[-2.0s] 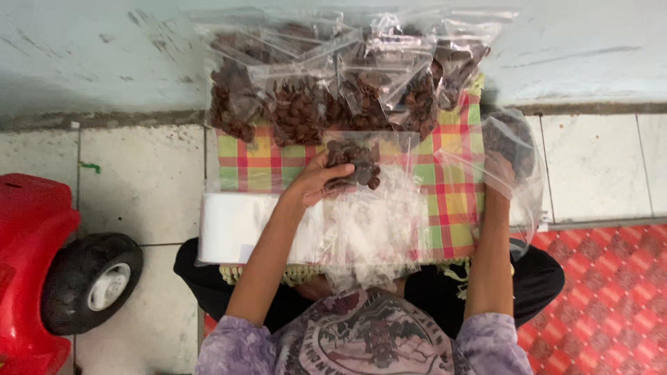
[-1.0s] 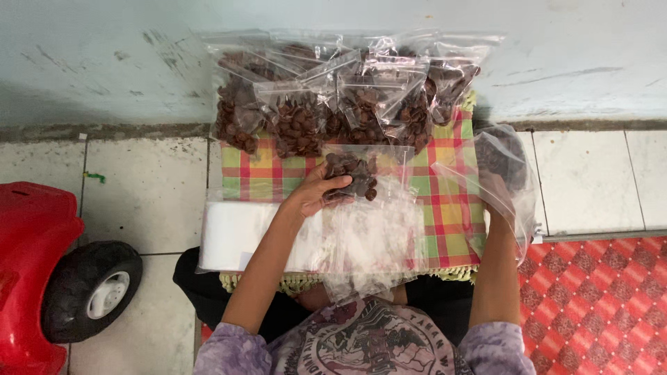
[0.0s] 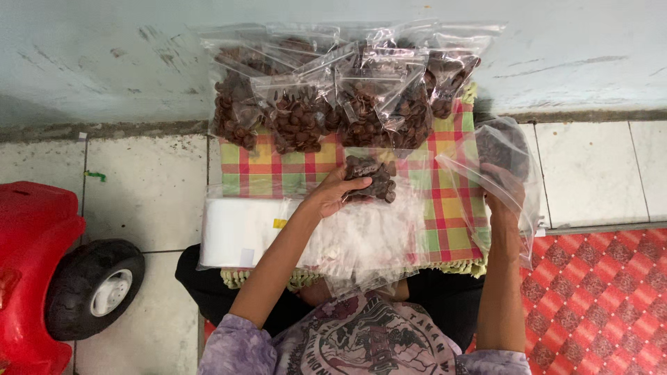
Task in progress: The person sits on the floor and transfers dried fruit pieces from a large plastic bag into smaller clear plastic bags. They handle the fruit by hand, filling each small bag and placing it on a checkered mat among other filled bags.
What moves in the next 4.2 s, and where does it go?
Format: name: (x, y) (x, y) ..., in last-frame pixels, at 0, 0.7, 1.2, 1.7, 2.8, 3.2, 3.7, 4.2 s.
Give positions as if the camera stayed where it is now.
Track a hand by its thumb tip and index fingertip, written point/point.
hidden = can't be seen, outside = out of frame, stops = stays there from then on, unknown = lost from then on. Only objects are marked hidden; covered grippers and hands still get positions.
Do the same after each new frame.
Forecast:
few brown dried fruit pieces: hidden (449, 189) (428, 185) (415, 192) hidden hidden hidden hidden
left hand: (371, 181)/(368, 167) (371, 182)/(368, 168) (369, 181)/(369, 168) (370, 182)/(369, 168) (366, 176)/(369, 166) (361, 168)/(368, 164) (356, 164)/(363, 162) (355, 161)/(360, 157)
right hand: (483, 178)/(484, 166) (446, 194)/(452, 180) (439, 191)/(438, 176) (424, 196)/(415, 181) (455, 188)/(448, 175) (487, 191)/(490, 180) (465, 180)/(474, 176) (487, 170)/(486, 166)

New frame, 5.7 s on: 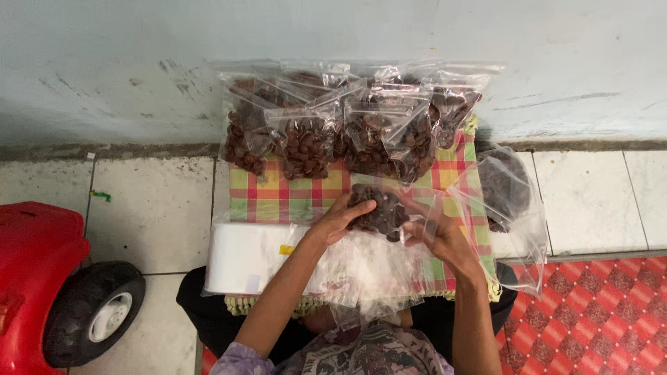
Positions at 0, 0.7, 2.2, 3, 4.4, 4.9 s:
handful of brown dried fruit: hidden hidden hidden hidden (491, 221) (476, 216)
left hand: (373, 202)/(378, 196) (394, 237)/(392, 185) (385, 222)/(380, 183) stops
right hand: (405, 226)/(404, 200) (405, 223)/(393, 216) (474, 200)/(477, 197) (471, 200)/(479, 187) (487, 196)/(487, 192) (493, 188)/(498, 182)

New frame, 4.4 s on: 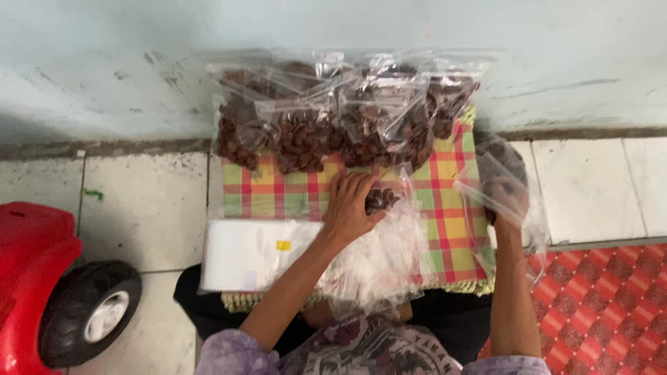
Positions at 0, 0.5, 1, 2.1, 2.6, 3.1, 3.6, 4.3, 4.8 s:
small clear zip bag of dried fruit: (382, 198) (384, 199) (387, 205) (391, 202) (391, 203) (398, 199) (402, 202) (396, 195) (396, 196)
handful of brown dried fruit: (491, 211) (476, 207) (452, 195) (449, 199) (456, 201) (457, 204) (449, 198) hidden hidden
left hand: (383, 213)/(377, 176) (386, 211)/(378, 175) (387, 218)/(386, 180) (391, 218)/(389, 177) (396, 220)/(392, 182) (403, 215)/(398, 179) (412, 229)/(404, 179) (407, 211)/(396, 177) (406, 211)/(395, 177)
right hand: (486, 186)/(486, 182) (492, 178)/(497, 171) (457, 185)/(457, 178) (449, 188)/(451, 173) (455, 188)/(452, 166) (445, 197)/(445, 186) (430, 198)/(434, 188) (449, 199)/(451, 196) (464, 207)/(468, 190)

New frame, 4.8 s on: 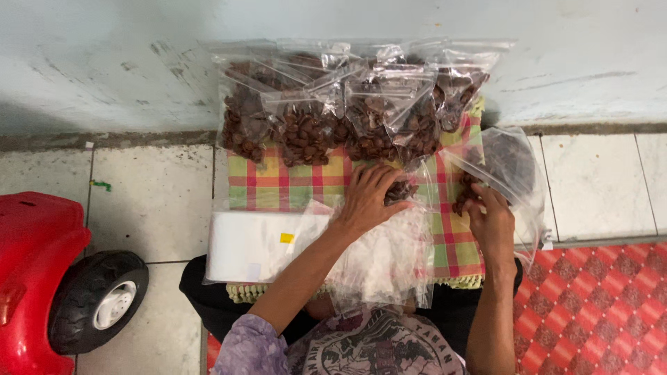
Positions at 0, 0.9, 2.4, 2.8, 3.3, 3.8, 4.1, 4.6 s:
small clear zip bag of dried fruit: (401, 190) (402, 190) (404, 192) (405, 189) (404, 190) (401, 189) (416, 166) (401, 174)
few brown dried fruit pieces: (467, 195) (466, 192) (444, 194) (442, 197) hidden hidden hidden hidden
left hand: (411, 205)/(400, 171) (412, 204)/(403, 171) (416, 208)/(406, 169) (415, 207)/(405, 167) (415, 210)/(407, 170) (413, 207)/(405, 163) (379, 167)/(373, 141) (392, 184)/(397, 172)
right hand: (470, 201)/(474, 184) (463, 191)/(469, 183) (442, 197)/(448, 175) (448, 188)/(459, 163) (434, 191)/(436, 157) (425, 194)/(432, 153) (462, 190)/(484, 154) (441, 184)/(462, 139)

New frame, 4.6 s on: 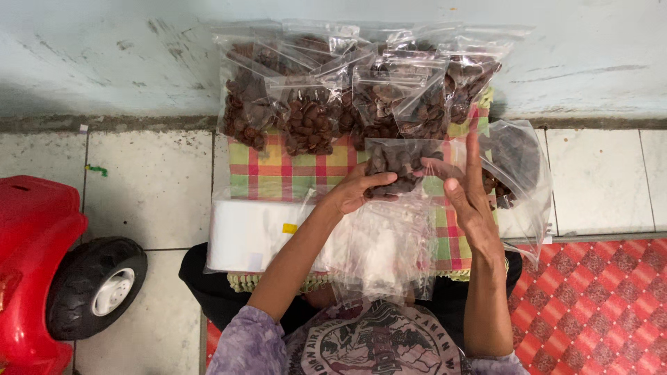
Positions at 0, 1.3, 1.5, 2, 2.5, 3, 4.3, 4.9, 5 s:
left hand: (396, 178)/(401, 165) (385, 169)/(388, 158) (392, 168)/(395, 157) (390, 173)/(396, 169) (395, 177)/(401, 174) (390, 172)/(395, 169) (387, 166)/(388, 164) stops
right hand: (450, 180)/(473, 133) (458, 182)/(465, 136) (457, 183)/(449, 138) (453, 177)/(444, 132) (447, 178)/(440, 132) (458, 175)/(448, 133) (460, 185)/(465, 168) (458, 191)/(464, 171) (462, 191)/(470, 172)

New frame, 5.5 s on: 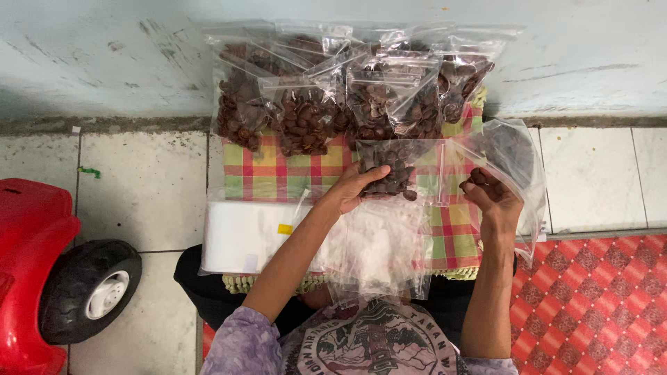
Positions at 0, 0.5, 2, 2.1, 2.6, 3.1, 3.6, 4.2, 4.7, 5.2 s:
few brown dried fruit pieces: (479, 179) (471, 180) (432, 180) (429, 180) (419, 177) hidden hidden hidden hidden hidden
right hand: (463, 186)/(478, 171) (457, 187)/(476, 171) (472, 184)/(493, 149) (472, 188)/(493, 147) (467, 196)/(487, 147) (454, 194)/(455, 143) (464, 197)/(461, 146) (461, 197)/(460, 149) (466, 205)/(457, 150) (484, 189)/(484, 165)

